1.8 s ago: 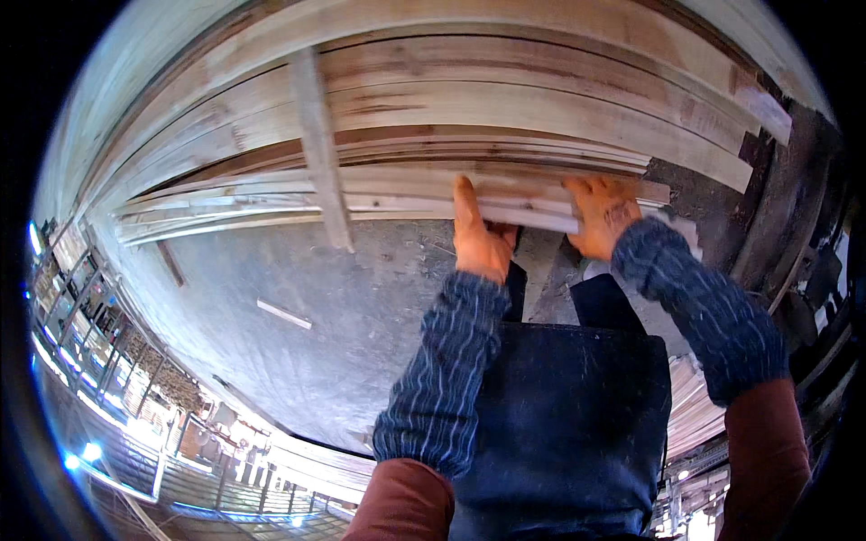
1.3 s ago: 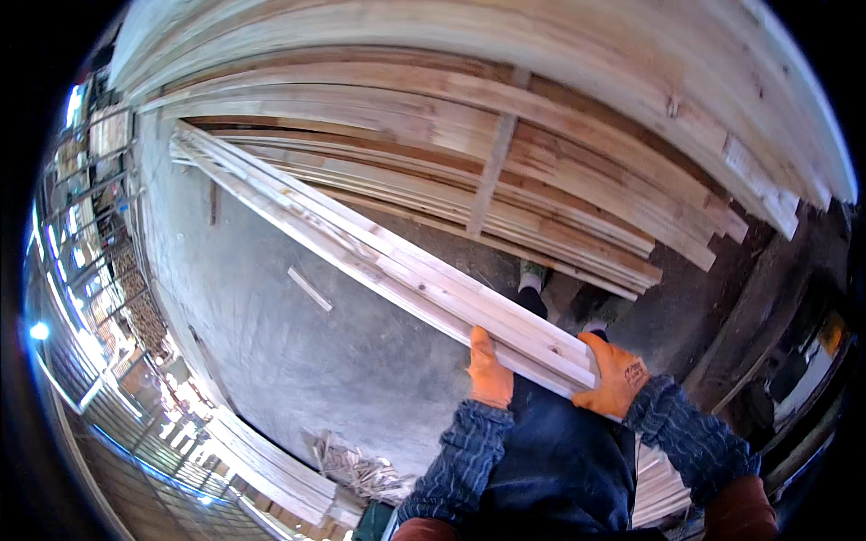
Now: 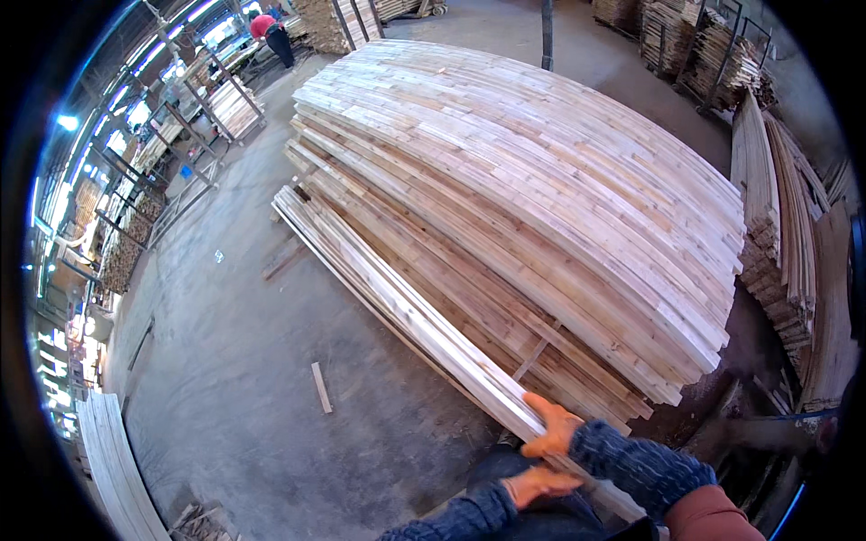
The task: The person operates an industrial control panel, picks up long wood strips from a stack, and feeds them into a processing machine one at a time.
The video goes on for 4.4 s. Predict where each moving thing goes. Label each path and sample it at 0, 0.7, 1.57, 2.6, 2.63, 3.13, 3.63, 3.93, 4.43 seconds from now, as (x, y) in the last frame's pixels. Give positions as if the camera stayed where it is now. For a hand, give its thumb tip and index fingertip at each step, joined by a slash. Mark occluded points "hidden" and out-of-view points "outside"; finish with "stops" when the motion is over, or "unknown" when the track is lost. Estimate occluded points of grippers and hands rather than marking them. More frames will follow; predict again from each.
bundle of long pale wood strips: (447, 345) (596, 451) (677, 492) (641, 457) (650, 458) (665, 480) (674, 516) (701, 524) (722, 537)
left hand: (570, 470)/(580, 469) (504, 381)/(544, 385) (549, 401)/(584, 398) (623, 453)/(620, 441) (630, 454)/(628, 443) (602, 471)/(642, 433) (614, 508)/(652, 474) (625, 512)/(665, 473) (599, 499)/(603, 479)
right hand: (527, 451)/(534, 396) (684, 540)/(688, 504) (702, 525)/(721, 498) (705, 523)/(727, 486) (703, 521)/(723, 483) (697, 520)/(718, 484) (685, 533)/(700, 499) (680, 530)/(699, 496) outside/(717, 533)

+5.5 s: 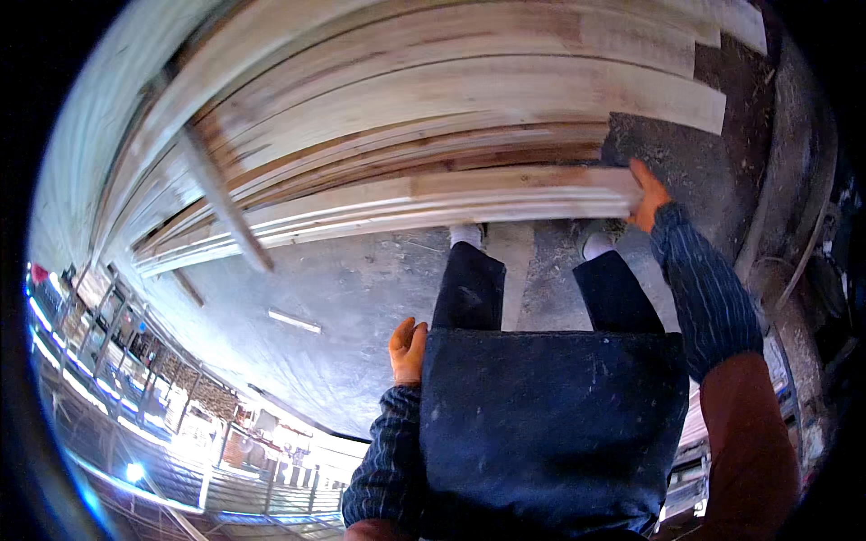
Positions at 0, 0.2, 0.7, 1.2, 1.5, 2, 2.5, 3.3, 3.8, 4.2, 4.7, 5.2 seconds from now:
bundle of long pale wood strips: (392, 204) (352, 248) (240, 364) (134, 376) (140, 372) (164, 455) (147, 513) hidden hidden hidden hidden hidden
left hand: (417, 329)/(408, 319) (393, 327)/(395, 315) (312, 367)/(344, 316) (228, 314)/(255, 234) (216, 321)/(241, 224) (229, 454)/(218, 414) outside (187, 463)/(168, 441) unknown
right hand: (624, 169)/(616, 164) (637, 184)/(616, 201) (731, 322)/(704, 336) unknown

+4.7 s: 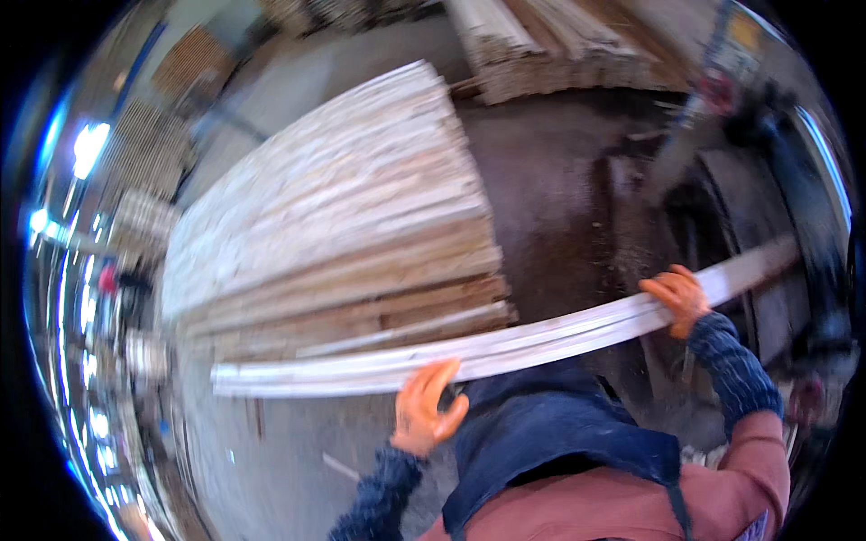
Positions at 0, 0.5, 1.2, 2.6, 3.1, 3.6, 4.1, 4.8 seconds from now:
bundle of long pale wood strips: (507, 349) (468, 342) (519, 344) (700, 301) hidden hidden hidden hidden
bundle of long pale wood strips: hidden (311, 391) (311, 391) (311, 391) (311, 391) (311, 391) (442, 368) (426, 384)
single thin wood strip: (386, 337) (386, 337) (386, 337) (386, 337) (399, 399) (452, 365) hidden hidden
left hand: (461, 399)/(452, 365) (509, 362)/(501, 306) (450, 387)/(443, 337) (409, 382)/(409, 378) (388, 388)/(392, 387) (399, 359)/(403, 358) (404, 372)/(422, 375) (422, 395)/(432, 395)
right hand: (672, 319)/(648, 284) (645, 318)/(613, 279) (646, 333)/(612, 289) (517, 296)/(530, 294) (546, 376)/(551, 372) (555, 330)/(557, 323) (535, 344)/(535, 334) (523, 340)/(530, 337)

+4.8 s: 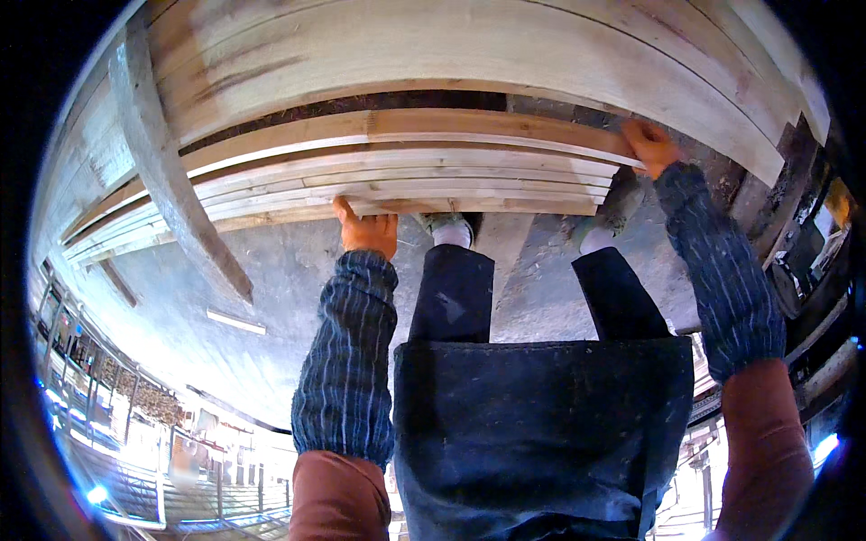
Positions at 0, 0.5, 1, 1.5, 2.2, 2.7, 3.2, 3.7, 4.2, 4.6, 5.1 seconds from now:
bundle of long pale wood strips: (359, 180) (389, 173) (320, 270) (191, 405) hidden hidden hidden hidden hidden hidden hidden
left hand: (348, 203)/(367, 187) (373, 177)/(366, 188) (304, 299)/(342, 228) (226, 482)/(243, 402) unknown
right hand: (616, 130)/(620, 122) (601, 169)/(595, 140) (641, 239)/(629, 236) (711, 476)/(712, 441) unknown

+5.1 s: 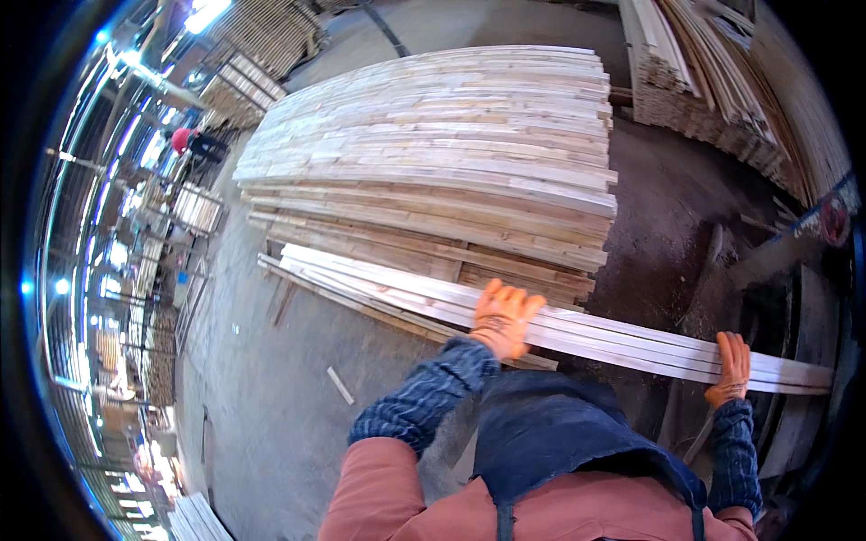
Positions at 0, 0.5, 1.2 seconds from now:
bundle of long pale wood strips: (541, 325) (558, 326) (597, 350)
left hand: (526, 347)/(540, 300) (484, 333)/(486, 274) (489, 351)/(496, 296)
right hand: (716, 381)/(722, 334) (699, 371)/(696, 327) (644, 379)/(629, 328)

